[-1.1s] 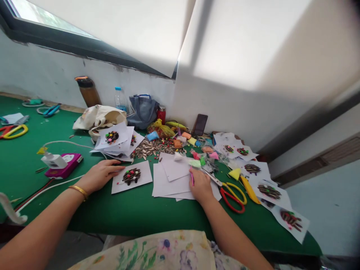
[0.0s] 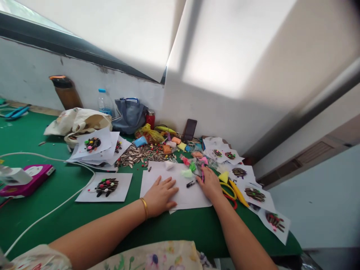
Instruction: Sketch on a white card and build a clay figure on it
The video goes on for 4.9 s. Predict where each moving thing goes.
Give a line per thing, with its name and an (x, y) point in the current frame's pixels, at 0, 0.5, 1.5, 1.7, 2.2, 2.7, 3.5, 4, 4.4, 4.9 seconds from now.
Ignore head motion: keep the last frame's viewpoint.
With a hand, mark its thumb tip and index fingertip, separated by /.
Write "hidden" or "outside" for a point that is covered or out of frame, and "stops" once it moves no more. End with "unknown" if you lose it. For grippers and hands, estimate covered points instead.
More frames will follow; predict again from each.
pink clay sculpting tool: (202, 178) (194, 173) (176, 161) stops
black pen: (191, 183) (191, 183) (191, 183) (191, 183) (191, 183) (192, 181) (192, 178) (193, 181) (187, 190) (196, 177)
bag of light green clay: (187, 173) (187, 171) (185, 165) stops
left hand: (176, 205)/(179, 191) (174, 206)/(179, 194) (169, 207)/(178, 192) (169, 208)/(178, 193) (172, 205)/(177, 194) (171, 204)/(175, 197) (166, 202)/(171, 195) (171, 197)/(170, 184) (171, 200)/(170, 196) (169, 214)/(171, 197)
right hand: (199, 177)/(201, 168) (182, 175)/(175, 169) (192, 133)/(190, 130) (190, 133)/(189, 130) (191, 154)/(186, 150) (189, 173)/(183, 169) (197, 178)/(196, 180) (197, 177)/(199, 177) (183, 182)/(181, 188) (186, 169)/(184, 167)

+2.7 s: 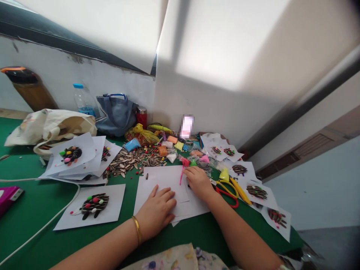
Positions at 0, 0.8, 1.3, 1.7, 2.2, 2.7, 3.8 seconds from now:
black pen: (193, 183) (192, 181) (195, 187) (189, 197) (197, 181) (193, 188) (185, 192)
small blank white card: (172, 194) (173, 199) (169, 198) (168, 201) (169, 202) (170, 200) (166, 203)
left hand: (172, 216)/(176, 207) (167, 215)/(171, 206) (172, 210)/(170, 195) (173, 214)/(171, 209) (171, 229)/(172, 208) (163, 215)/(168, 203) (158, 202)/(156, 195)
right hand: (189, 177)/(183, 172) (198, 182)/(197, 183) (200, 184)/(201, 184) (185, 193)/(183, 199) (187, 175)/(184, 172) (185, 182)/(183, 176) (173, 193)/(171, 191)

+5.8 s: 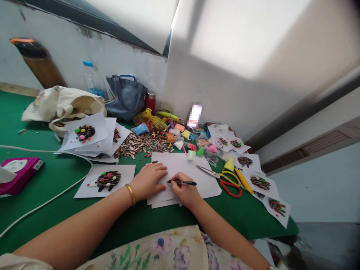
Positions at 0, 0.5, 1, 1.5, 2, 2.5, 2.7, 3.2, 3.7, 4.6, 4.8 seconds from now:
black pen: (182, 182) (184, 181) (186, 180) (184, 183) (183, 183) (186, 182) (189, 181) (191, 179) (188, 179) stops
right hand: (173, 182)/(172, 182) (176, 180)/(174, 181) (178, 179)/(176, 180) (175, 182)/(172, 183) (174, 182)/(172, 183) (178, 182)/(176, 183) (180, 181)/(178, 183) (181, 178)/(179, 179) (178, 179)/(176, 179) stops

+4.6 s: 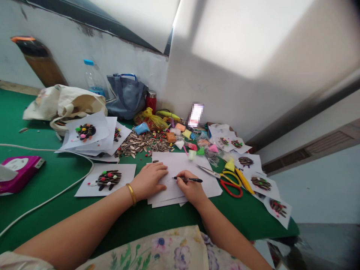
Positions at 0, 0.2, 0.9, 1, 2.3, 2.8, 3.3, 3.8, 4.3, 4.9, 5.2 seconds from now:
black pen: (188, 178) (188, 178) (188, 179) (188, 179) (190, 178) (191, 178) (189, 179) (188, 178) (197, 174) (201, 179) (197, 182)
right hand: (179, 178)/(177, 178) (179, 179)/(177, 178) (179, 179)/(177, 179) (179, 178)/(177, 179) (182, 177)/(180, 177) (182, 179)/(181, 181) (179, 178)/(177, 178) (180, 176)/(177, 174) (190, 172)/(187, 171) (192, 179)/(190, 181) (187, 180)/(185, 182)

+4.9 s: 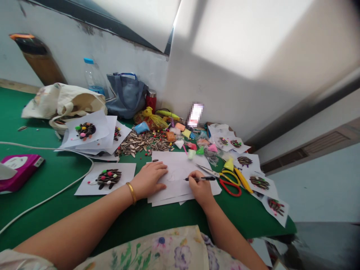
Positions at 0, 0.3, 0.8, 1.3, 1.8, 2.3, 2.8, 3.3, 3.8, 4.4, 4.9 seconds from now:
black pen: (200, 178) (197, 181) (193, 181) (202, 176) (203, 176) (203, 176) (203, 176) (197, 182) stops
right hand: (191, 178)/(189, 180) (186, 179)/(184, 181) (182, 180)/(181, 181) (193, 177)/(191, 180) (195, 176)/(193, 179) (194, 176)/(193, 178) (195, 176)/(193, 178) (188, 181)/(186, 182) stops

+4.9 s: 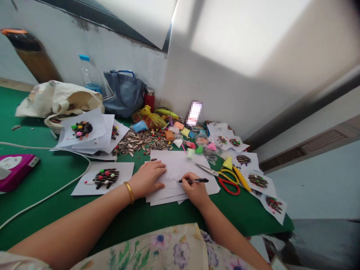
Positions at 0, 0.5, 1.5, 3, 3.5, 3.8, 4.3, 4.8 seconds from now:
black pen: (193, 181) (194, 179) (195, 179) (199, 177) (200, 177) (200, 177) (189, 175) (188, 176)
right hand: (184, 180)/(182, 182) (185, 180)/(183, 182) (186, 179)/(184, 181) (191, 178)/(189, 180) (192, 177)/(189, 179) (192, 177)/(190, 179) (180, 175)/(177, 176) (179, 175)/(177, 176)

